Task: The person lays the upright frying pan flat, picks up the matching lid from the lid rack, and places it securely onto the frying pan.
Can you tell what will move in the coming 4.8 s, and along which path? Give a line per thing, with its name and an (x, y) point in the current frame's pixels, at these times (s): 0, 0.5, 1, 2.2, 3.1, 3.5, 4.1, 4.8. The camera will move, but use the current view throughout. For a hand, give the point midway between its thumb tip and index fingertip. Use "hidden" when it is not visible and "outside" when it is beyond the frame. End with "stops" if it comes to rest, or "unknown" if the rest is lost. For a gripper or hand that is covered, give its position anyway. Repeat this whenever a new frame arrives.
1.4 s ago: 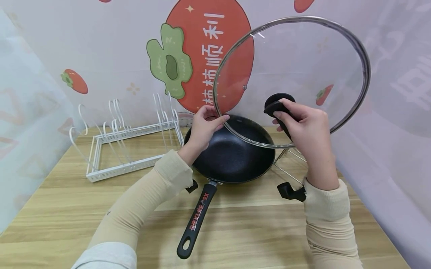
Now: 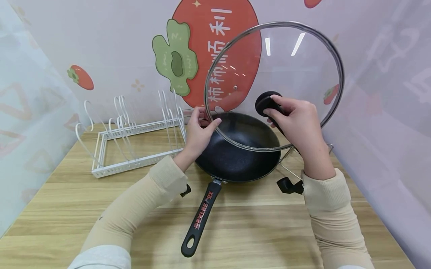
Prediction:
glass pan lid with black knob: (274, 86) (269, 88) (263, 92) (255, 96) (253, 99) (250, 101) (250, 105) (246, 111)
left hand: (215, 116) (210, 118) (207, 122) (203, 125) (205, 127) (204, 128) (203, 132) (200, 135)
right hand: (267, 102) (263, 104) (257, 106) (255, 109) (259, 104) (256, 103) (256, 104) (252, 105)

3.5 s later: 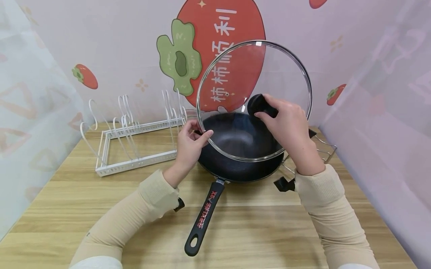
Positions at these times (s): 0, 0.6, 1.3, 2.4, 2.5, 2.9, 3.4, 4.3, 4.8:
glass pan lid with black knob: (255, 101) (254, 106) (250, 111) (245, 119) (244, 119) (243, 121) (242, 124) (242, 127) (241, 130)
left hand: (208, 128) (207, 132) (204, 134) (201, 137) (201, 137) (200, 138) stops
right hand: (261, 103) (260, 104) (256, 105) (250, 108) (249, 109) (248, 110) (246, 111) stops

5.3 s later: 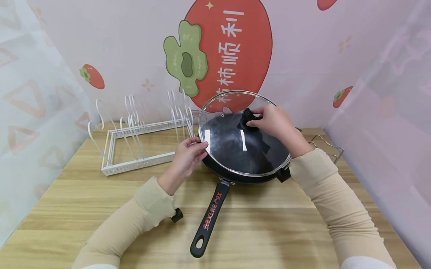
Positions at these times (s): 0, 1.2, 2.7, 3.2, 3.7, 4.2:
glass pan lid with black knob: (245, 134) (243, 137) (241, 142) stops
right hand: (250, 117) (245, 120) (245, 126) stops

